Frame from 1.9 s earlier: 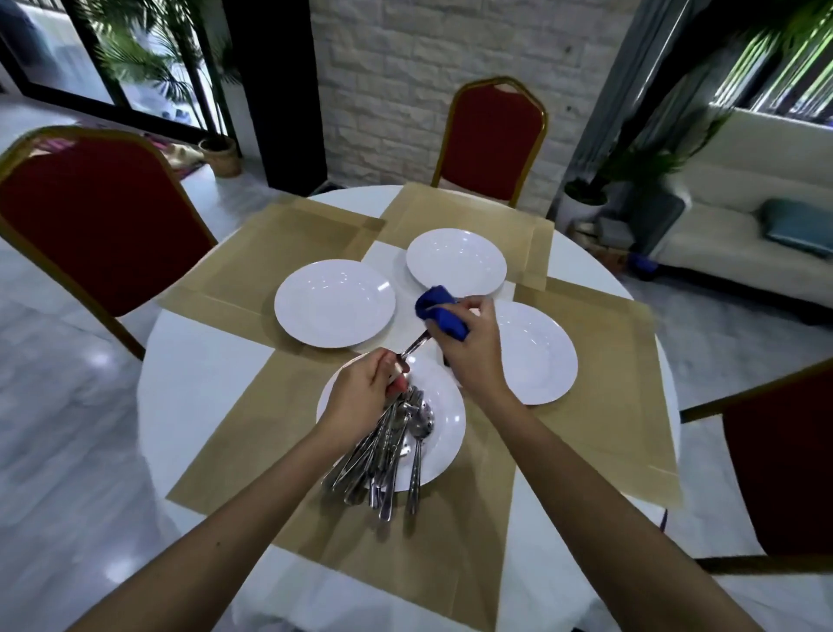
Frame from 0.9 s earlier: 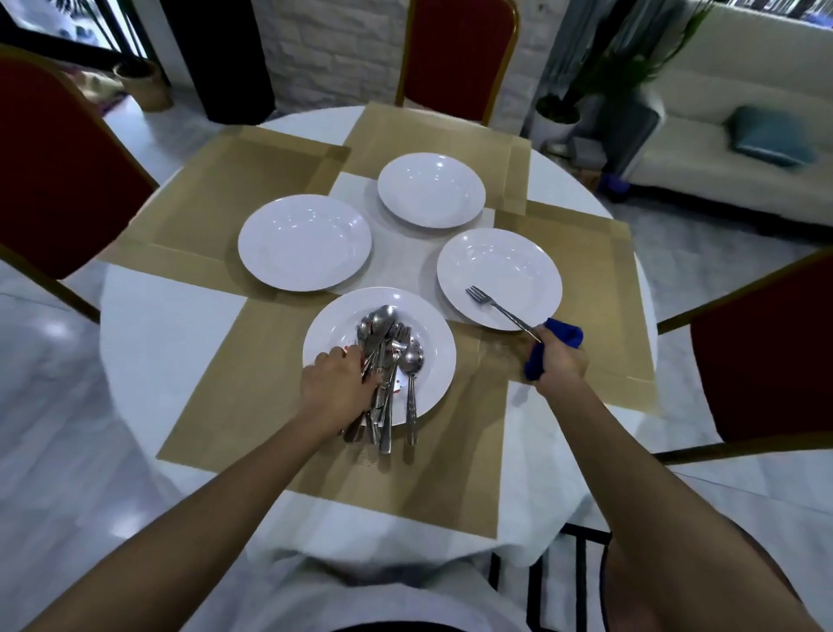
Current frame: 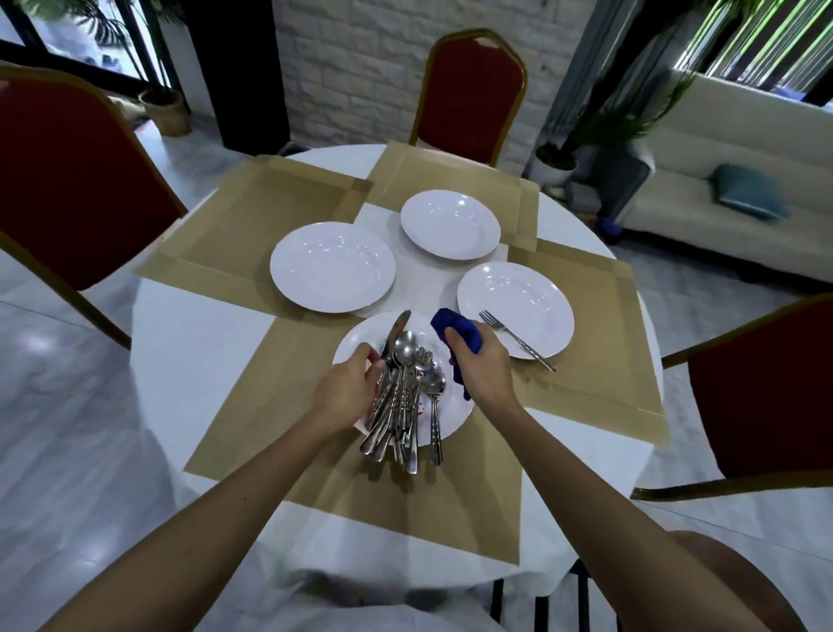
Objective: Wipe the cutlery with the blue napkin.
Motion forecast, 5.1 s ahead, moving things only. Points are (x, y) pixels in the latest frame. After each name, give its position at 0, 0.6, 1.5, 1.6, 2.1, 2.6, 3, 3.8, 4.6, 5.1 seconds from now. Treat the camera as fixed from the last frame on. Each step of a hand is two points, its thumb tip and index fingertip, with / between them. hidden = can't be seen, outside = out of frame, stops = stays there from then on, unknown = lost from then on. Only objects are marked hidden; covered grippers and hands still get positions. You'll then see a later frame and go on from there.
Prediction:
blue napkin: (456, 332) (432, 306) (432, 302) (448, 288) (463, 290) (469, 301) (467, 316) (465, 278) (487, 302) (596, 357)
metal table knife: (388, 349) (404, 344) (410, 341) (416, 340) (409, 323) (397, 310) (379, 297) (448, 323) (460, 334) (568, 325)
left hand: (380, 357)/(375, 365) (394, 353)/(398, 359) (387, 353)/(402, 380) (388, 357)/(402, 383) (374, 335)/(370, 343) (389, 306)/(390, 313) (376, 311)/(377, 306) (410, 334)/(428, 342) (422, 349)/(423, 370) (384, 381)/(377, 379)
right hand: (449, 329)/(451, 328) (425, 308)/(426, 302) (424, 303)/(425, 294) (440, 286)/(442, 293) (443, 289)/(448, 280) (448, 298)/(450, 293) (460, 291)/(454, 299) (448, 280)/(452, 276) (474, 301)/(476, 295) (592, 352)/(610, 350)

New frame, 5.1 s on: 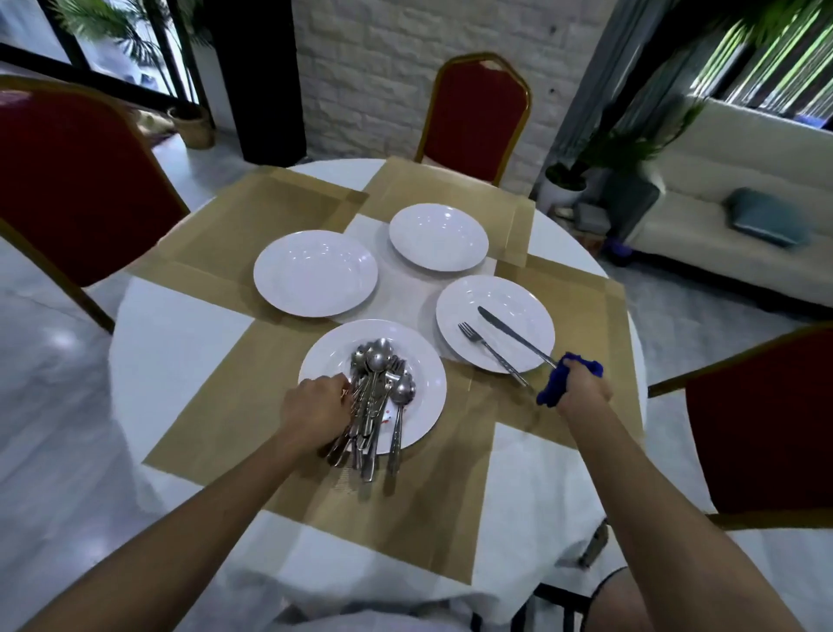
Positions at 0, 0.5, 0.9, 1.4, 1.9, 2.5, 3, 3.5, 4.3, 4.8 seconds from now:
blue napkin: (565, 375) (547, 389) (552, 343) (397, 334) (393, 298) (408, 303) (413, 298) (421, 304) (434, 334) (414, 300)
metal spoon: hidden hidden (368, 366) (359, 372) (362, 337) (372, 318) (372, 321) (380, 331) (363, 304) (407, 327)
left hand: (348, 389)/(345, 386) (367, 397)/(353, 384) (360, 392)/(352, 386) (364, 363)/(371, 378) (349, 349)/(358, 366) (357, 335)/(366, 355) (366, 341)/(362, 375) (382, 353)/(369, 390) (366, 316)/(374, 315) (397, 339)/(409, 350)
right hand: (563, 370)/(578, 368) (547, 377)/(552, 378) (543, 345)/(545, 347) (387, 341)/(391, 330) (386, 305)/(390, 293) (395, 306)/(401, 296) (397, 287)/(400, 286) (402, 283)/(404, 280) (420, 311)/(424, 309) (397, 308)/(398, 297)

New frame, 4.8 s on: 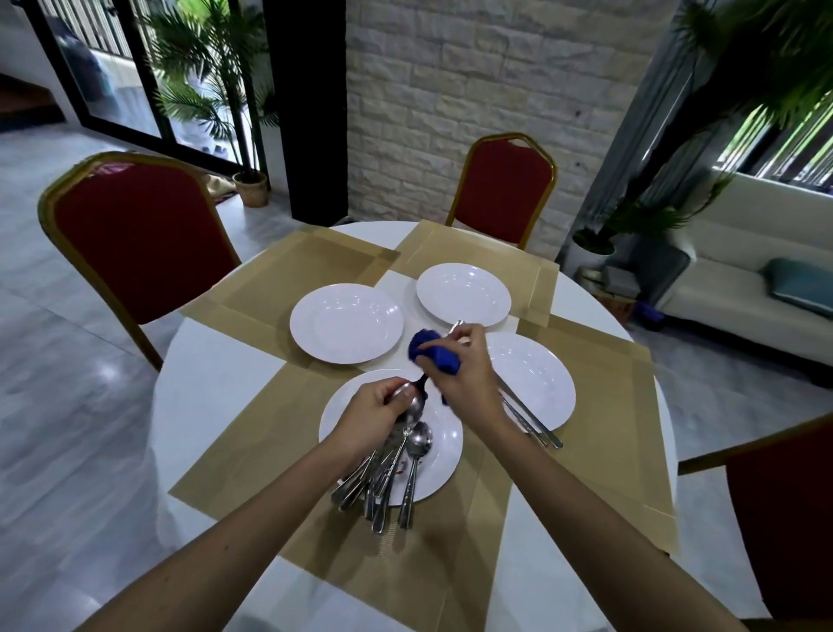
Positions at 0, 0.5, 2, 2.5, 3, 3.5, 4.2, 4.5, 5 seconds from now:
blue napkin: (433, 352) (483, 341) (567, 435) (441, 398) (441, 382) (451, 351) (454, 364) (438, 382) (433, 366)
metal spoon: (424, 377) (442, 369) (544, 405) (538, 400) stops
small metal spoon: (413, 468) (413, 468) (423, 448) (426, 422) (422, 383) (423, 384) (412, 381) (402, 377) (423, 404)
left hand: (415, 387)/(426, 399) (432, 412)/(421, 368) (414, 468)/(415, 445) (423, 422)/(428, 436) (410, 397)/(421, 410) (421, 398)/(409, 410) (394, 390)/(398, 376) (386, 359)/(411, 388) (414, 404)/(429, 417)
right hand: (417, 358)/(418, 348) (475, 324)/(480, 326) (561, 418)/(576, 430) (433, 403)/(435, 399) (425, 381)/(431, 373) (444, 354)/(445, 347) (441, 343)/(447, 343) (421, 367)/(437, 375) (417, 375)/(423, 361)

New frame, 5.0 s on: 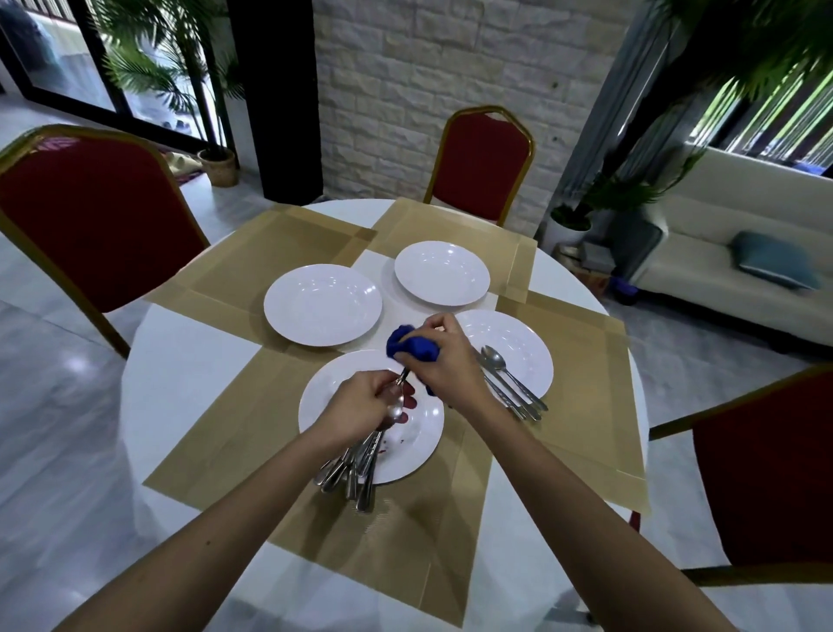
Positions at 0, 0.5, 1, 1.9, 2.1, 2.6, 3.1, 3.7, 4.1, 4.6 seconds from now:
blue napkin: (411, 345) (449, 334) (427, 352) (539, 391) (527, 397) (523, 398) (485, 400) (435, 307) (422, 313) (444, 312)
small metal spoon: (402, 383) (410, 371) (409, 373) (518, 374) (526, 373) (510, 366) (509, 358) stops
metal spoon: hidden hidden hidden hidden hidden hidden (361, 398) (402, 351) (401, 342) (405, 342)
left hand: (393, 384)/(409, 396) (385, 387)/(404, 396) (394, 364)/(410, 376) (356, 401)/(355, 376) (351, 420)/(351, 410) (362, 430)/(354, 414) (342, 407)/(335, 394) (385, 361)/(389, 385) (384, 351)/(393, 374) (394, 359)/(380, 376)
right hand: (396, 354)/(402, 341) (432, 323)/(440, 322) (406, 356)/(414, 345) (531, 376)/(548, 377) (527, 383)/(544, 386) (522, 385)/(540, 385) (482, 374)/(483, 381) (422, 309)/(431, 303) (411, 314)/(419, 305) (431, 307)/(442, 309)

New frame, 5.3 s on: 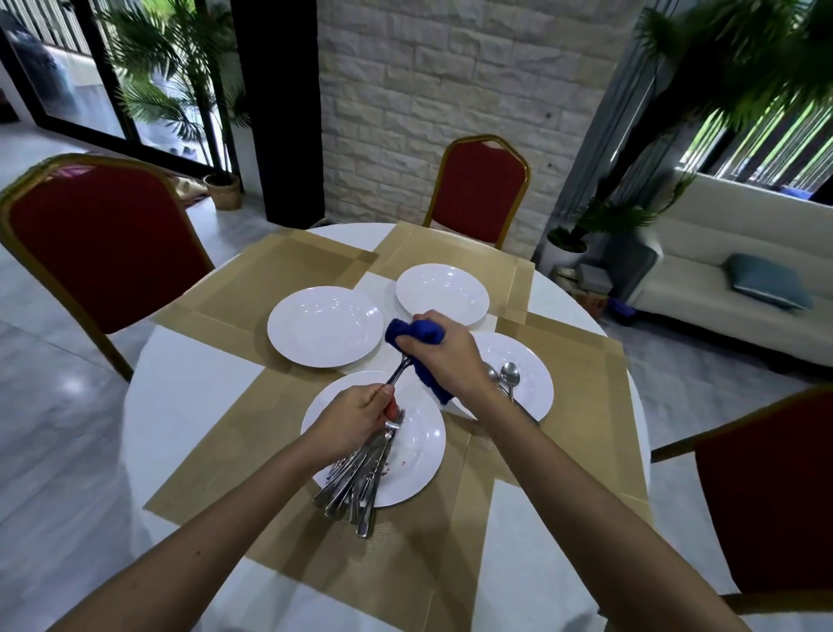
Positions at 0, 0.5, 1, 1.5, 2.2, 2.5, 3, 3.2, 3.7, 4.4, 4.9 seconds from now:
blue napkin: (418, 343) (439, 349) (415, 390) (445, 318) (464, 331) (427, 349) (506, 394) (537, 413) (524, 418) (468, 413) (440, 337)
metal spoon: (398, 371) (380, 364) (335, 350) (415, 359) (423, 355) (410, 363) (440, 386) (498, 381) (502, 382) (494, 383) (494, 383)
large metal spoon: hidden hidden hidden hidden hidden hidden hidden hidden hidden (356, 420) (405, 378)
left hand: (392, 381)/(392, 416) (364, 378)/(368, 396) (363, 354)/(373, 355) (404, 381)/(408, 398) (412, 400)/(398, 370) (386, 364)/(402, 375) (379, 367)/(379, 372) (360, 423)/(355, 427) (366, 457)/(353, 438) (337, 428)/(337, 438) (386, 386)/(389, 406)
right hand: (402, 339)/(415, 339) (419, 337)/(428, 329) (399, 369)/(405, 366) (431, 322)/(439, 312) (455, 314)/(465, 315) (410, 353)/(420, 344) (483, 379)/(495, 377) (529, 397)/(544, 404) (520, 400)/(535, 408) (462, 390)/(473, 393) (430, 334)/(434, 332)

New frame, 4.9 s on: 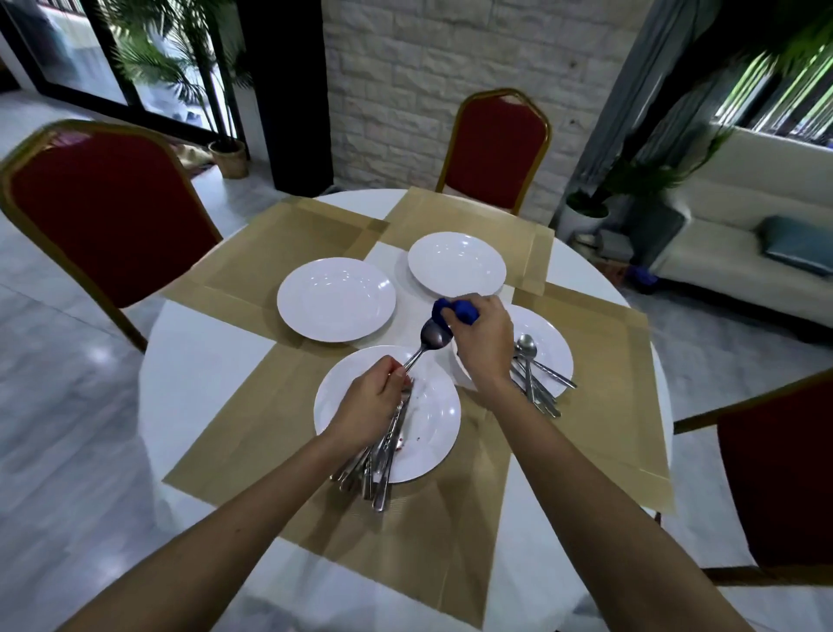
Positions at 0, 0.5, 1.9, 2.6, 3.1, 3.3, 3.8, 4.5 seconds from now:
blue napkin: (456, 311) (446, 311) (430, 318) (449, 324) (430, 346) (432, 368) (446, 347) (459, 320)
large metal spoon: (419, 354) (414, 346) (405, 352) (396, 334) (352, 332) (337, 327) (394, 366) (418, 356)
left hand: (400, 364)/(402, 383) (396, 353)/(402, 374) (392, 358)/(392, 393) (386, 344)/(386, 382) (373, 321)/(388, 321) (351, 322)/(365, 315) (402, 381)/(408, 392) (408, 373)/(416, 388)
right hand: (445, 309)/(449, 306) (439, 308)/(444, 303) (415, 310)/(424, 310) (432, 296)/(440, 299) (418, 315)/(419, 315) (416, 339)/(418, 340) (430, 322)/(438, 321) (441, 305)/(448, 304)

